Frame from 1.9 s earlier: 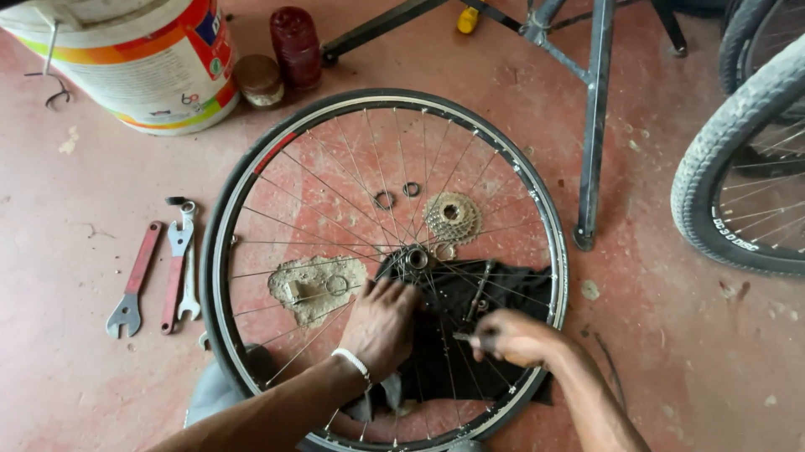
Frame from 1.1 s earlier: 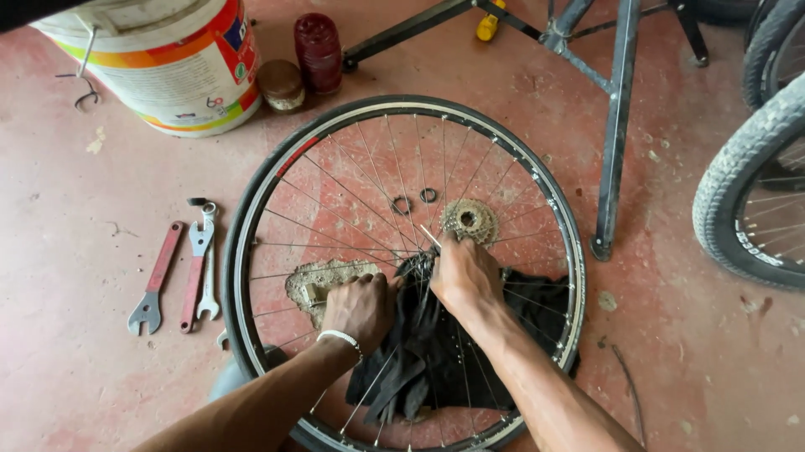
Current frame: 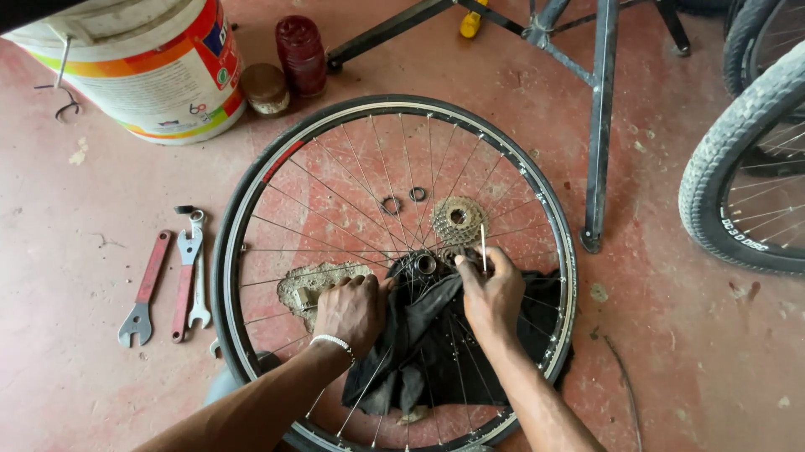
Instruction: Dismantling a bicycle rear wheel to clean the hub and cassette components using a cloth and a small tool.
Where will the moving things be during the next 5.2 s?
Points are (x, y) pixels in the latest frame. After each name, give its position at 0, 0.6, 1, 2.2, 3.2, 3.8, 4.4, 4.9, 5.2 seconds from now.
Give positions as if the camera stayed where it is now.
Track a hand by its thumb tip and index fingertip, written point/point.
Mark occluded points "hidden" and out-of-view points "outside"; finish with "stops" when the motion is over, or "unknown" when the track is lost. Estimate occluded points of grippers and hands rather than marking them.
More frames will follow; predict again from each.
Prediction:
red-handled screwdriver: (484, 260) (428, 277) (443, 281) (453, 264) (455, 229) (455, 220) (450, 243) (424, 280) (430, 278)
right hand: (454, 263)/(463, 256) (422, 281)/(421, 273) (422, 274)/(421, 268) (448, 267)/(447, 266) (446, 239)/(439, 249) (449, 240)/(441, 251) (452, 251)/(444, 262) (428, 280)/(415, 289) (422, 284)/(420, 289)

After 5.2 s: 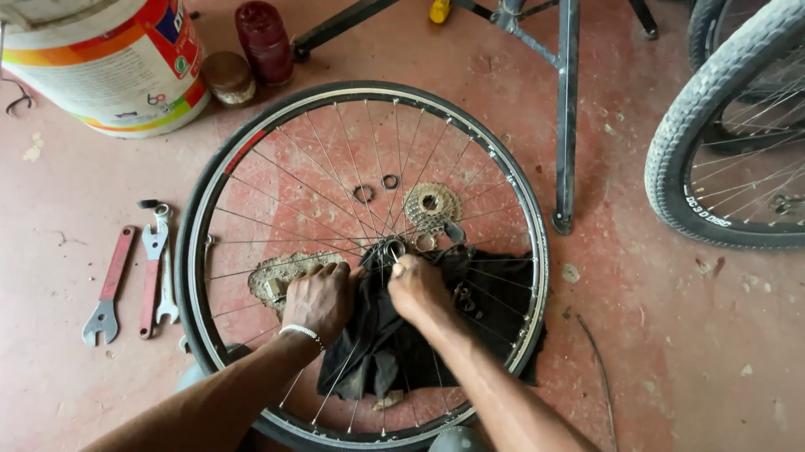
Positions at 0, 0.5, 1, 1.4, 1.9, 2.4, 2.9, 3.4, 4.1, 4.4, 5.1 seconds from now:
red-handled screwdriver: (401, 266) (404, 264) (416, 259) (432, 236) (427, 211) (420, 212) (416, 205) (413, 208) (417, 256) (398, 266) (408, 259)
right hand: (393, 272)/(392, 277) (403, 262)/(393, 277) (416, 262)/(411, 274) (412, 244)/(415, 249) (410, 236)/(414, 237) (405, 241)/(414, 230) (415, 225)/(418, 231) (408, 226)/(412, 230) (403, 255)/(418, 275) (399, 255)/(399, 285) (404, 253)/(412, 285)

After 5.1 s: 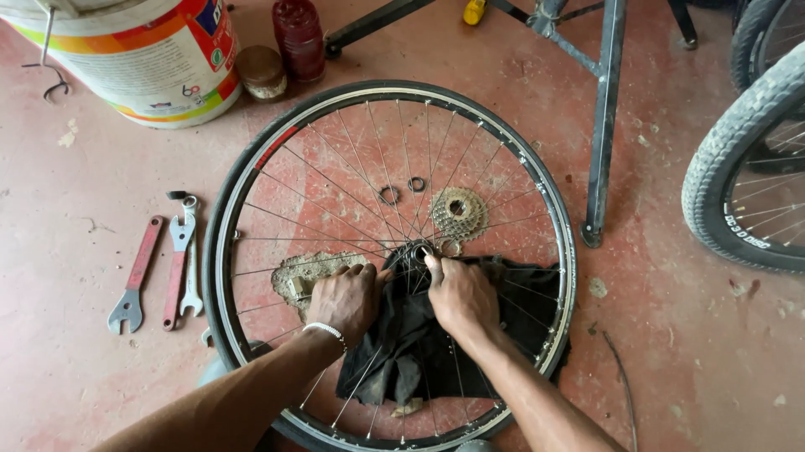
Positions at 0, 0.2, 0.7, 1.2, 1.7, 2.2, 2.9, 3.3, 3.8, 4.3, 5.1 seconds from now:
black wiping rag: (405, 326) (406, 326) (422, 329) (422, 313) (412, 312) (427, 317) (411, 310) (411, 307) (402, 302) (404, 305) (407, 309)
red-handled screwdriver: (436, 265) (433, 268) (463, 277) (468, 254) (424, 233) (464, 273) (440, 251) (447, 260) (427, 286) (433, 286) (428, 298)
left hand: (389, 275)/(368, 285) (389, 275)/(369, 285) (421, 303)/(402, 289) (428, 257)/(416, 246) (394, 274)/(384, 243) (395, 278)/(387, 248) (393, 282)/(384, 249) (390, 279)/(386, 244) (378, 285)/(388, 249) (380, 288)/(393, 249) (395, 281)/(400, 254)
right hand: (433, 258)/(439, 291) (433, 266)/(447, 291) (440, 302)/(446, 282) (442, 269)/(445, 256) (430, 228)/(430, 240) (452, 282)/(464, 296) (425, 265)/(426, 268) (428, 269)/(429, 258) (412, 290)/(421, 267) (408, 292)/(424, 259) (415, 309)/(426, 271)

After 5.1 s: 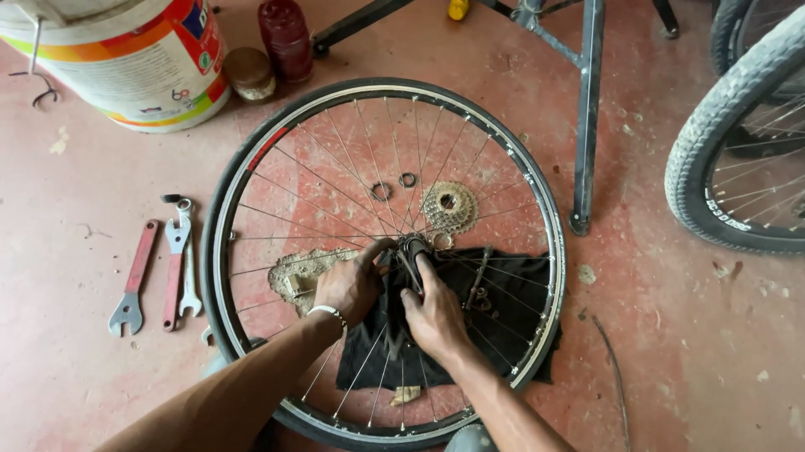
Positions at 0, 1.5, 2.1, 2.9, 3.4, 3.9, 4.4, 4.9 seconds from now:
bicycle rear wheel: (385, 262) (389, 240) (402, 197) (370, 223) (361, 234) (360, 236) (359, 222) (360, 223)
black wiping rag: (398, 295) (478, 290) (539, 317) (436, 261) (404, 262) (412, 274) (418, 247) (420, 242)
red-handled screwdriver: (418, 284) (549, 264) (555, 262) (469, 213) (424, 251) (423, 251) (437, 237) (435, 249)
left hand: (385, 269)/(389, 243) (412, 292)/(403, 248) (432, 244)/(412, 214) (399, 262)/(385, 243) (389, 270)/(379, 246) (395, 273)/(387, 252) (413, 265)/(413, 233) (408, 259)/(421, 232)
right hand: (405, 294)/(415, 258) (532, 240)/(524, 245) (508, 278)/(493, 270) (468, 236)/(462, 211) (431, 259)/(430, 256) (427, 257)/(439, 265) (433, 242)/(439, 240) (436, 253)/(441, 251)

